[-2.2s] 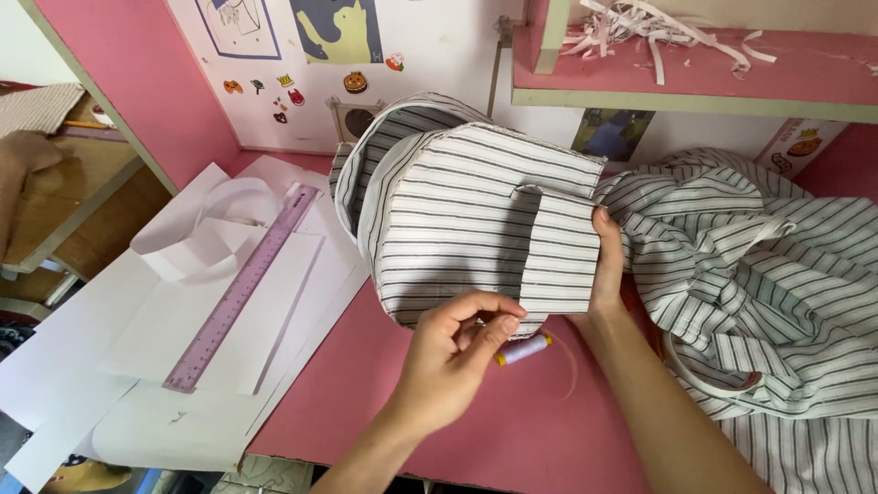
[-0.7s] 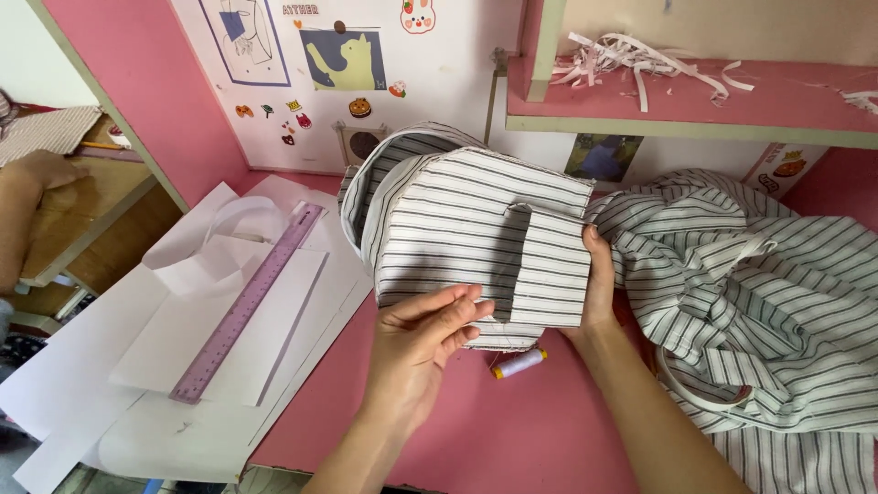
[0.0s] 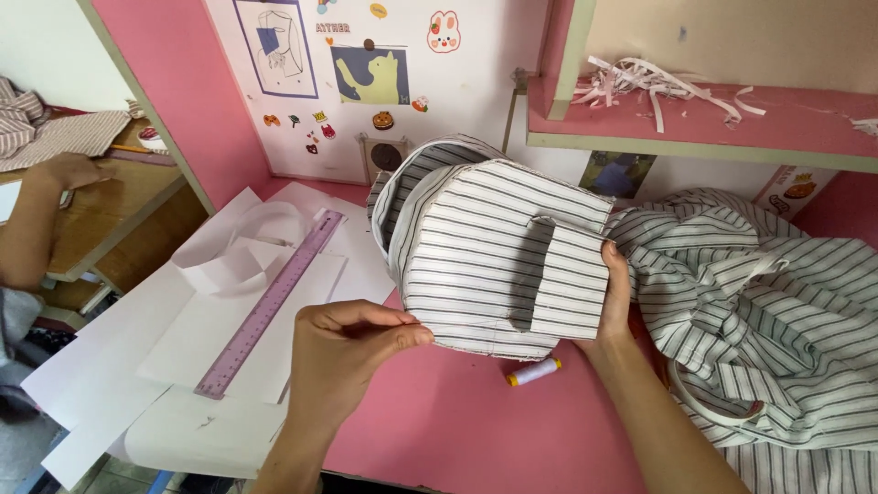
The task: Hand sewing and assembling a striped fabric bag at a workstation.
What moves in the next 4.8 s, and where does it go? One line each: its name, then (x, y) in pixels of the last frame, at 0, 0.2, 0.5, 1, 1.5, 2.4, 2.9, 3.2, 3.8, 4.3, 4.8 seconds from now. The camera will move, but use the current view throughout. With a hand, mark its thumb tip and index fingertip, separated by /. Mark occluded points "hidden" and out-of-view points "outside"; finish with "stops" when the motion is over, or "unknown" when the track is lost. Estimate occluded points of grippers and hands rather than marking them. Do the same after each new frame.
striped fabric bag: (490, 251) (491, 251) (492, 252) (493, 251) (495, 249) (503, 245) (500, 246) (498, 246) (492, 253) (483, 255) (456, 244)
sewing needle with thread: (428, 333) (416, 327) (297, 269) (228, 284) (75, 293) (345, 308) (526, 318) (509, 312) (508, 314) (496, 316) (435, 282)
left hand: (429, 336)/(416, 326) (417, 329)/(403, 323) (299, 270)/(303, 288) (222, 295)/(236, 299) (81, 290)/(81, 309) (318, 329)/(352, 307) (515, 317)/(510, 322) (486, 326)/(496, 328) (508, 309)/(509, 342) (497, 315)/(497, 354) (438, 287)/(444, 306)
right hand: (608, 245)/(573, 243) (609, 246)/(574, 241) (607, 245)/(580, 242) (608, 247)/(580, 246) (609, 248)/(579, 241) (617, 247)/(582, 235) (617, 248)/(596, 246) (619, 248)/(590, 244) (618, 248)/(587, 246) (612, 251)/(588, 250) (541, 255)/(580, 204)

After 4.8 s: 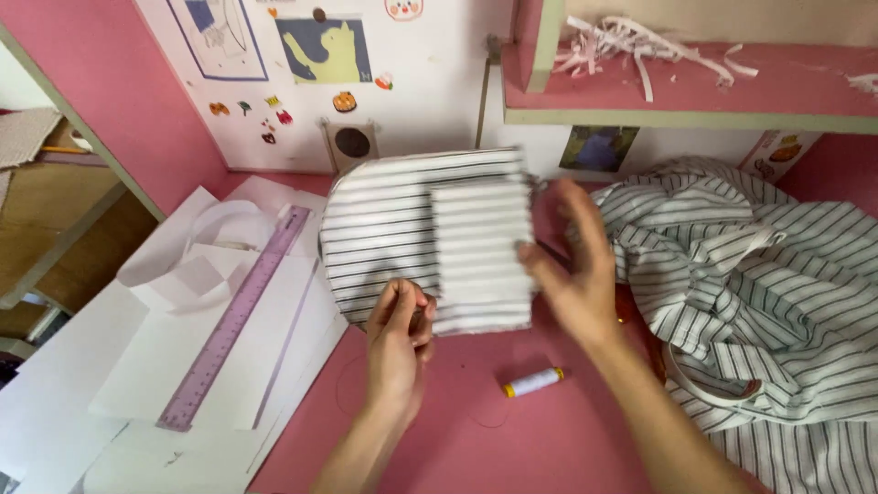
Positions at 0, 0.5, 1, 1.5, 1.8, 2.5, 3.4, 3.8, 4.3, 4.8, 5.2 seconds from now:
striped fabric bag: (428, 240) (404, 241) (453, 277) (478, 300) (472, 297) (476, 295) (488, 292) (490, 294) stops
sewing needle with thread: (407, 284) (427, 255) (536, 281) (523, 268) (530, 272) (508, 275) hidden hidden hidden (532, 335) (382, 327)
left hand: (412, 288)/(420, 310) (427, 250)/(434, 270) (529, 271)/(540, 294) (512, 272)/(527, 266) (514, 279)/(535, 265) (516, 301)/(509, 290) (524, 281)/(524, 282) (525, 286)/(520, 302) (521, 295)/(516, 312) (522, 340)/(522, 345) (376, 324)/(387, 343)
right hand: (523, 245)/(563, 186) (465, 285)/(445, 260) (515, 320)/(528, 234) (554, 290)/(556, 228) (540, 291)/(526, 263) (543, 276)/(537, 235) (562, 286)/(561, 272) (560, 286)/(558, 281) (554, 290)/(551, 289) (564, 286)/(562, 278) (565, 284)/(565, 276)

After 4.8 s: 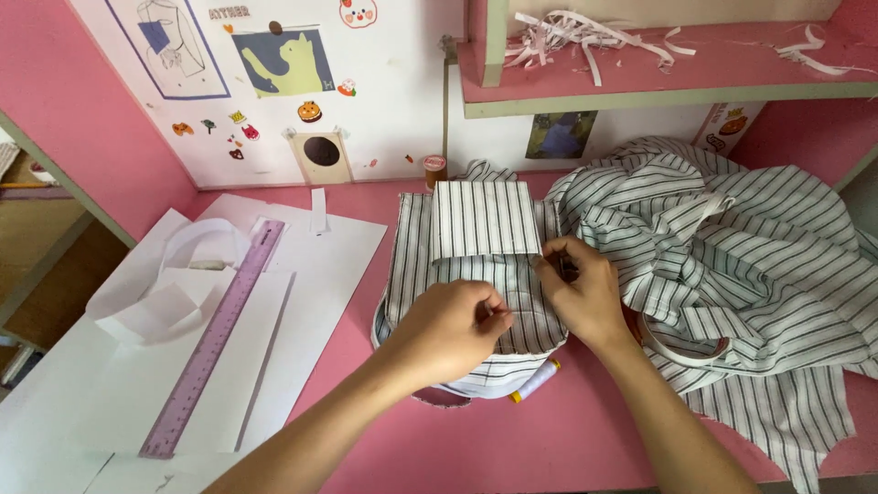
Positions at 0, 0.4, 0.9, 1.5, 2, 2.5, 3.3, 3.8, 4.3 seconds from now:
sewing needle with thread: (514, 312) (369, 318) (298, 308) (517, 270) (510, 257) (516, 253) (511, 256) (517, 255) (534, 266)
left hand: (505, 317)/(506, 324) (362, 316)/(375, 334) (285, 308)/(303, 286) (508, 269)/(506, 267) (505, 255)/(502, 255) (509, 255)/(507, 253) (508, 261)/(512, 258) (512, 261)/(516, 255) (532, 265)/(519, 247)
right hand: (541, 265)/(539, 257) (542, 263)/(541, 255) (539, 266)/(539, 259) (548, 262)/(543, 252) (542, 257)/(555, 231) (537, 247)/(547, 226) (542, 256)/(546, 232) stops

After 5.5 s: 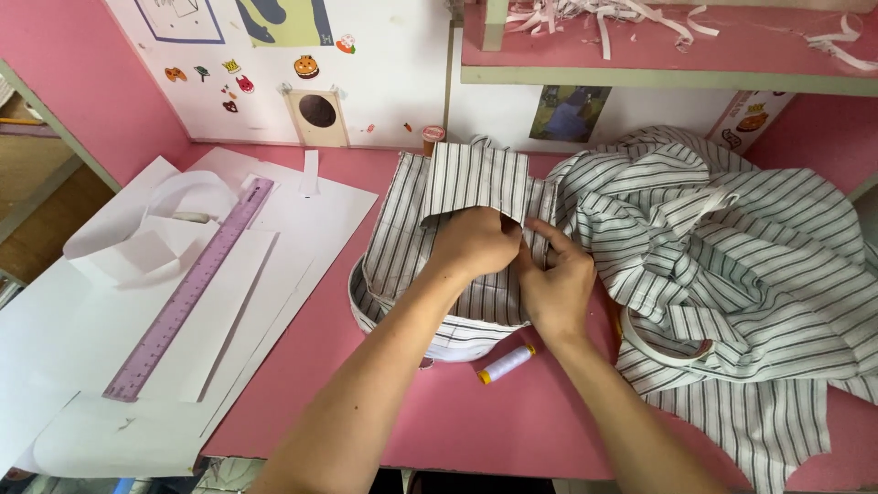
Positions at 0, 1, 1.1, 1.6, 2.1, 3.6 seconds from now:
sewing needle with thread: hidden hidden hidden (487, 241) (333, 201) (536, 271)
left hand: (514, 229)/(506, 255) (509, 224)/(502, 251) (509, 229)/(508, 250) (456, 221)/(462, 225) (334, 204)/(337, 213) (519, 280)/(531, 252)

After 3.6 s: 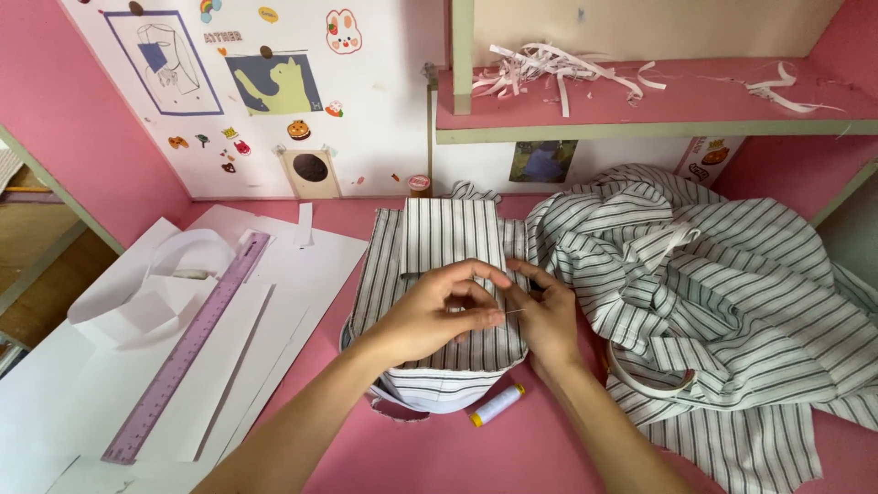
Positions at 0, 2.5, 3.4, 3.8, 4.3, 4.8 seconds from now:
sewing needle with thread: (512, 313) hidden (387, 287) (464, 293) (517, 313) (479, 292)
left hand: (496, 322)/(507, 295) (76, 454)/(71, 427) (383, 293)/(391, 288) (451, 298)/(454, 299) (504, 321)/(505, 334) (469, 298)/(476, 300)

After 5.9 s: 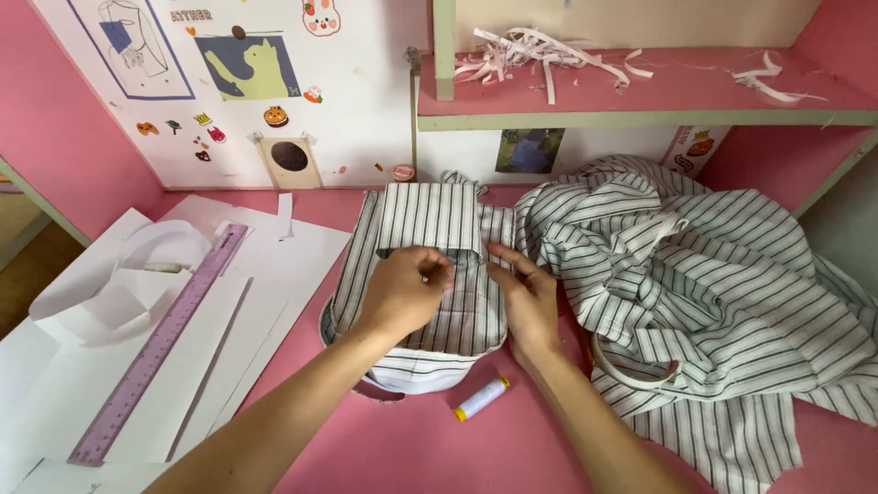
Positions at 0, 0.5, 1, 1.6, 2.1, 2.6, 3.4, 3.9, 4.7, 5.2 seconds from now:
sewing needle with thread: (454, 268) (456, 266) (460, 264) (468, 284) (474, 287) (467, 279) (456, 283) (467, 283) (454, 286) (457, 285)
left hand: (449, 273)/(454, 273) (448, 271)/(452, 267) (447, 275)/(454, 273) (465, 291)/(468, 280) (474, 289)/(463, 286) (455, 283)/(461, 289) (453, 291)/(459, 296) (463, 292)/(469, 287) (452, 297)/(456, 295) (447, 296)/(457, 300)
right hand: (488, 263)/(492, 240) (483, 265)/(487, 242) (485, 267)/(487, 244) (483, 267)/(487, 244) (481, 268)/(485, 245) (477, 270)/(481, 248) (473, 271)/(479, 247) (472, 272)/(476, 249) stops

